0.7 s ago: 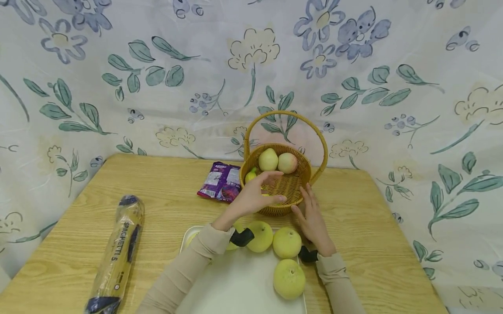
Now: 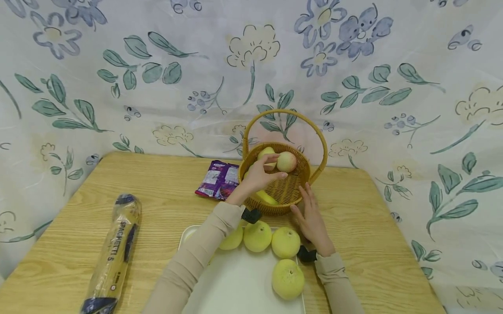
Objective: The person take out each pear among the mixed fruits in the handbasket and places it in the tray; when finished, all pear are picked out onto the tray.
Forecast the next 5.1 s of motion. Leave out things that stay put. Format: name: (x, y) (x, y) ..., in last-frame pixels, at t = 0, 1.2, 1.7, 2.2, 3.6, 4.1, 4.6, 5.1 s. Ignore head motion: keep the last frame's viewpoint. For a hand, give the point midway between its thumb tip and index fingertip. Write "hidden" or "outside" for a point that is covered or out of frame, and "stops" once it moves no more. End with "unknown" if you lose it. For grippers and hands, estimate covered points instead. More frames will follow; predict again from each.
pale yellow pear: (266, 158) (266, 158) (268, 156) (268, 156) (268, 161) (269, 163) (273, 154) (277, 148)
left hand: (278, 165) (269, 153) (270, 153) (268, 152) (267, 154) (265, 157) (270, 148) (274, 142)

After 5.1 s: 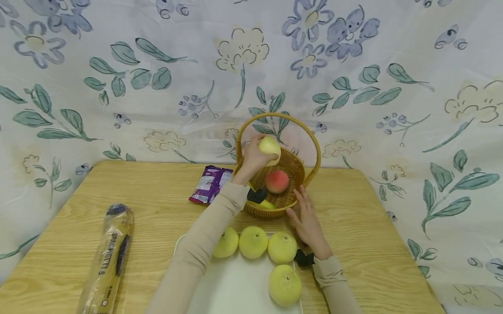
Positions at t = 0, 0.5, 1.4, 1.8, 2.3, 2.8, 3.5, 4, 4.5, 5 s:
pale yellow pear: (269, 151) (272, 157) (272, 179) (267, 195) (265, 210) (253, 231) (249, 244) (249, 251) (251, 267) (255, 271)
left hand: (266, 145) (272, 151) (271, 177) (267, 192) (265, 208) (253, 227) (249, 244) (247, 252) (248, 268) (251, 274)

